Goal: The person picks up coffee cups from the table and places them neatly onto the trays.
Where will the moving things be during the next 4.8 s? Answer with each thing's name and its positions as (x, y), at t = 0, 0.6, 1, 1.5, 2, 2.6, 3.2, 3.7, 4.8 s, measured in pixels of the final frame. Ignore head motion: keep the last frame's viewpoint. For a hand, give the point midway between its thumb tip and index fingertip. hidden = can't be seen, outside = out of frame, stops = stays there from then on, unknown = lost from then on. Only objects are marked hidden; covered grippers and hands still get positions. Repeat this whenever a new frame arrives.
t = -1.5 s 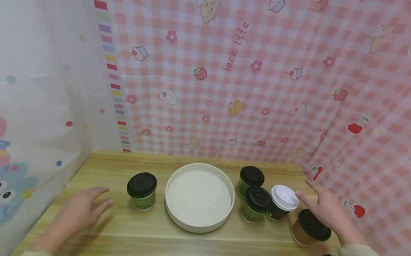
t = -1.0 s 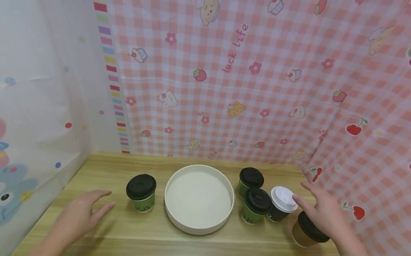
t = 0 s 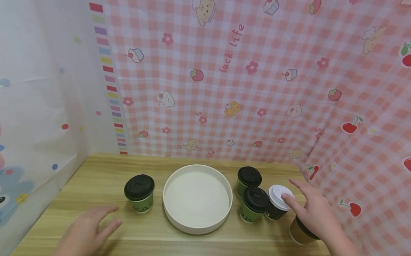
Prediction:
left hand: (124, 211) (137, 217) (147, 220) (158, 217) (168, 216) (176, 217) (178, 218) stops
right hand: (280, 185) (273, 188) (271, 189) (266, 191) (263, 192) (260, 195) (256, 194) (252, 194) (246, 196)

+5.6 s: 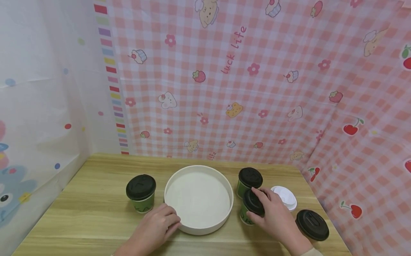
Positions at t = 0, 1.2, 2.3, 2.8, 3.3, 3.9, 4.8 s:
green paper coffee cup with black lid: (254, 206) (253, 200) (246, 189) (241, 187) (235, 187) (232, 188) (224, 192)
right hand: (246, 197) (249, 191) (242, 183) (237, 180) (231, 180) (228, 181) (220, 185)

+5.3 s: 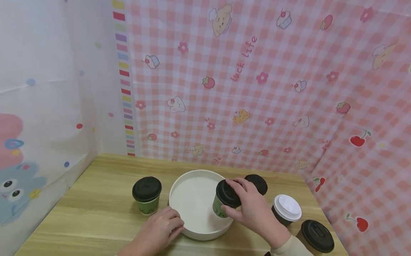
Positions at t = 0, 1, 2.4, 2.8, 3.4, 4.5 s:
green paper coffee cup with black lid: (227, 198) (221, 201) (212, 209) (211, 209) stops
right hand: (224, 190) (217, 193) (209, 200) (208, 201) (206, 202) (205, 205)

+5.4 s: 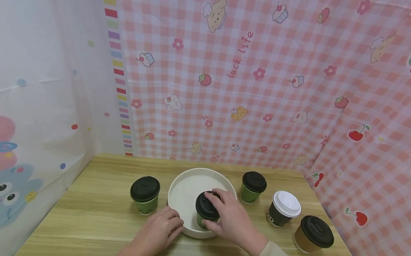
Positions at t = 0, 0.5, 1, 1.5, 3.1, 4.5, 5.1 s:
right hand: (203, 203) (204, 204) (203, 204) (203, 205) (207, 203) (223, 210) (227, 214)

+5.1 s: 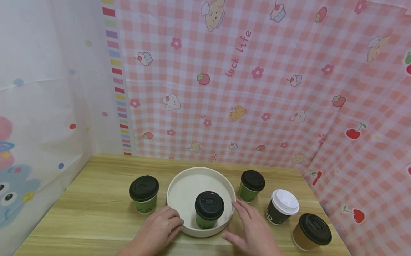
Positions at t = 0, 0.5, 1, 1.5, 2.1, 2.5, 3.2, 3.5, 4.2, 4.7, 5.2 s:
left hand: (184, 221) (181, 220) (182, 220) (183, 221) (184, 226) (189, 227) (196, 229) (198, 231) (203, 235) (206, 235) (210, 235)
right hand: (226, 213) (227, 215) (229, 215) (229, 214) (230, 213) (230, 213) (233, 214) (234, 215) (237, 214) stops

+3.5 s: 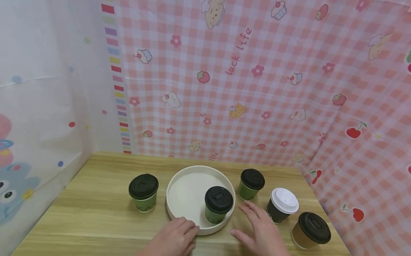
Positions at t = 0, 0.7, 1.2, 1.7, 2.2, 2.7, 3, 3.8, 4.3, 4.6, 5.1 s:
left hand: (197, 229) (202, 233) (205, 233) (210, 233) (216, 232) (223, 228) (226, 225) (230, 221) (228, 221) (209, 220) (185, 223)
right hand: (234, 214) (237, 212) (239, 212) (239, 212) (240, 212) (243, 212) (245, 210) (254, 195) (251, 184) (252, 181) (247, 171)

